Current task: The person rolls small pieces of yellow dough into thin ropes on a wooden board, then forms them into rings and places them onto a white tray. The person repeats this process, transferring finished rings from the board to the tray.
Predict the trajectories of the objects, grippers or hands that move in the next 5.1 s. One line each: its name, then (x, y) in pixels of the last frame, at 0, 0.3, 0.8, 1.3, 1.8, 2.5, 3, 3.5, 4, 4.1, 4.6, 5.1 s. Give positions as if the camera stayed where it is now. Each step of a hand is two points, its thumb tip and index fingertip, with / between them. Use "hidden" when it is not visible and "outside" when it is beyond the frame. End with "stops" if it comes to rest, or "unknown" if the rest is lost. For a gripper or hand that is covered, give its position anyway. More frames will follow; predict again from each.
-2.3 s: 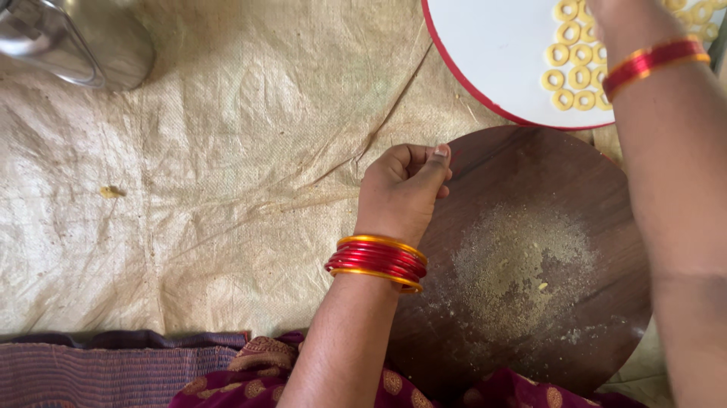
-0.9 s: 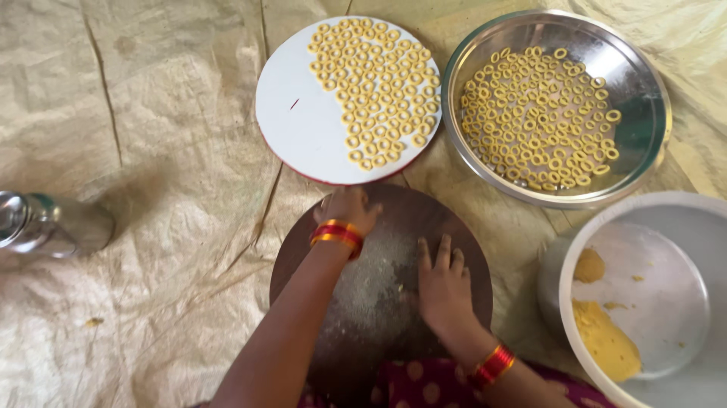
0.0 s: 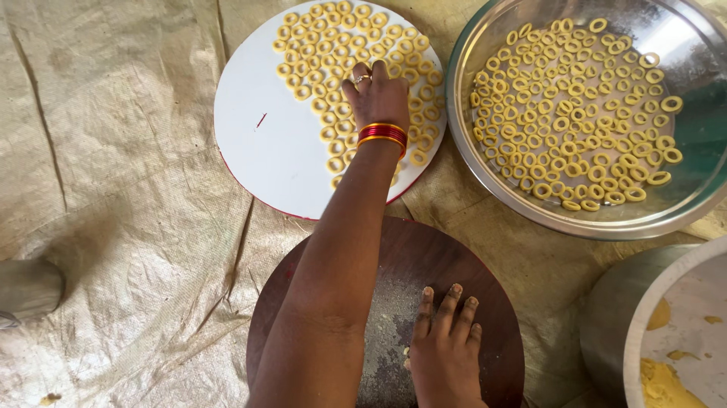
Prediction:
round dark wooden board: (384, 338) (384, 338) (384, 338) (384, 338) (382, 333) (383, 331) (394, 321) stops
left hand: (394, 98)/(402, 96) (392, 102)/(400, 95) (395, 99)/(405, 98) (400, 227)/(378, 200) (231, 313)/(217, 316) (293, 363)/(258, 365) outside (476, 395)/(463, 381) outside outside outside outside
right hand: (418, 347)/(428, 290) (418, 354)/(432, 292) (420, 339)/(430, 287) (415, 346)/(433, 283) (500, 291)/(536, 274) (464, 337)/(475, 324) (416, 353)/(407, 342) (423, 388)/(406, 379) (435, 355)/(421, 340) (437, 355)/(425, 335) (415, 385)/(401, 352) (649, 299)/(673, 271)

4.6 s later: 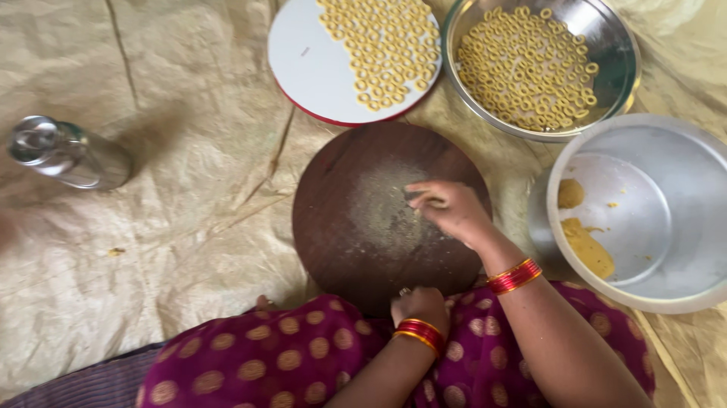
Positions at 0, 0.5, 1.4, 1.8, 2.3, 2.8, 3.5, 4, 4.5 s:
yellow dough piece: (569, 194) (569, 194) (397, 228) (386, 233) (379, 206) (373, 181) (371, 208) (381, 204) (380, 210)
left hand: (453, 305)/(430, 307) (377, 260)/(344, 260) (357, 242)/(326, 238) (341, 234)/(302, 208) (354, 258)/(325, 236) (345, 252)/(329, 238) (368, 178)/(372, 213) (376, 200)/(381, 200) (368, 192)/(381, 200)
right hand: (420, 208)/(409, 190) (565, 194)/(579, 179) (404, 240)/(397, 212) (386, 272)/(388, 229) (369, 176)/(392, 141) (370, 139)/(396, 116) (390, 208)/(393, 177) (392, 218)/(387, 199) (391, 224)/(386, 201)

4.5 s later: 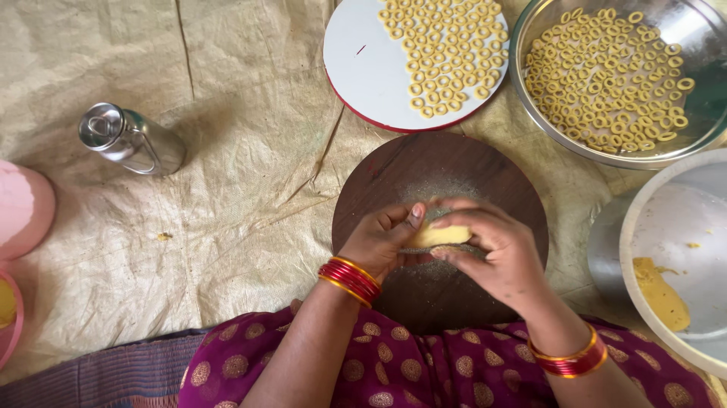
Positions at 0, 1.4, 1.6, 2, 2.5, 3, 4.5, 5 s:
yellow dough piece: (432, 236) (411, 218) (416, 227) (421, 223) (455, 239) hidden (451, 215) (456, 229)
yellow dough lump: hidden (726, 213) (706, 225) (639, 268) stops
left hand: (418, 211)/(430, 219) (404, 194)/(419, 203) (419, 207)/(425, 207) (412, 195)/(429, 209) (422, 217)/(455, 203) (421, 208)/(434, 170) (425, 220)/(430, 181) (444, 235)/(443, 195)
right hand: (441, 250)/(439, 225) outside (714, 189)/(721, 185) (516, 198)/(506, 196) (466, 202)/(482, 154) (486, 239)/(459, 194) (502, 166)/(460, 127) (486, 209)/(453, 178)

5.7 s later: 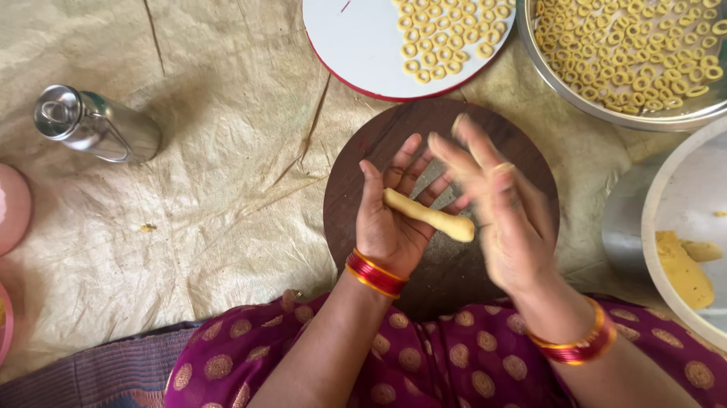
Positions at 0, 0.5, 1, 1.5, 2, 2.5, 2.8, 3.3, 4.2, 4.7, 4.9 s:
yellow dough piece: (429, 215) (456, 201) (451, 203) (412, 189) (426, 202) (437, 213) (503, 214) (583, 216) hidden hidden hidden
small oblong yellow dough piece: hidden hidden hidden (500, 172) (479, 135) (487, 127) stops
left hand: (359, 169)/(414, 147) (422, 177)/(442, 192) (446, 208)/(448, 196) (410, 165)/(427, 171) (399, 168)/(406, 178) (412, 172)/(429, 181) (361, 204)/(318, 211) (373, 208)/(338, 219) (367, 211)/(346, 177) (366, 201)/(347, 174) (365, 200)/(346, 173)
right hand: (499, 183)/(462, 131) (458, 212)/(454, 187) (470, 213)/(467, 190) (513, 165)/(501, 160) (492, 150)/(474, 131) (439, 178)/(423, 191) (536, 181)/(567, 184) (548, 193)/(565, 205) (394, 142)/(404, 101) (395, 139)/(403, 100) (387, 161)/(395, 118)

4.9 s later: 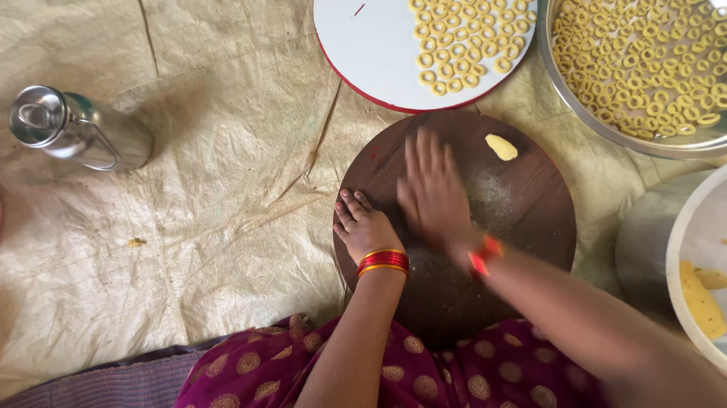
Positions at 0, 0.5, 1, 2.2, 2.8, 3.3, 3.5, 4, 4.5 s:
yellow dough piece: hidden (406, 189) hidden (417, 226) (440, 252) (440, 238) (463, 252) (453, 188) (462, 239)
left hand: (371, 220)/(352, 190) (368, 216)/(350, 191) (370, 223)/(359, 195) (380, 220)/(363, 199) (374, 212)/(354, 192) (372, 217)/(367, 202) (371, 220)/(369, 207) (361, 226)/(364, 214) (379, 209)/(360, 214)
right hand: (403, 184)/(414, 141) (385, 148)/(393, 106) (401, 180)/(387, 150) (416, 219)/(407, 175) (454, 269)/(443, 221) (442, 251)/(435, 197) (468, 293)/(461, 237) (371, 167)/(371, 126) (399, 276)/(391, 229)

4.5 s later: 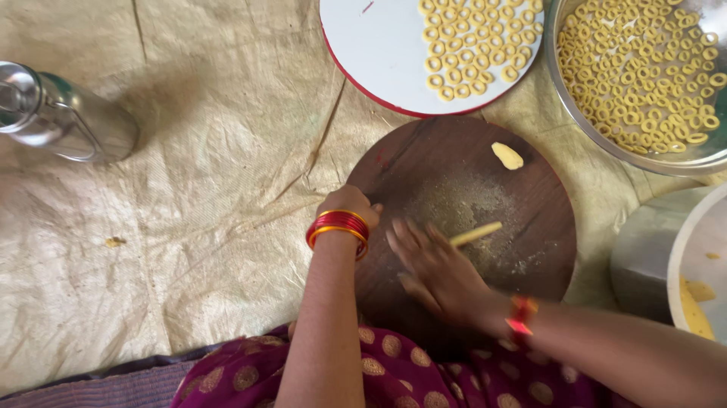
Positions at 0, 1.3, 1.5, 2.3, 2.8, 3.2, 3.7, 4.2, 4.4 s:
yellow dough piece: (463, 238) (443, 220) (462, 261) (446, 256) (438, 213) (452, 238) stops
left hand: (382, 207)/(361, 211) (399, 255)/(378, 168) (411, 218)/(376, 167) (415, 201)/(361, 160) (401, 188)/(368, 159) (349, 193)/(334, 202) (346, 190)/(335, 201) stops
right hand: (404, 278)/(396, 229) (411, 230)/(409, 182) (451, 310)/(435, 263) (437, 300)/(421, 259) (407, 214)/(403, 168) (550, 211)/(576, 224) (559, 217)/(559, 220) stops

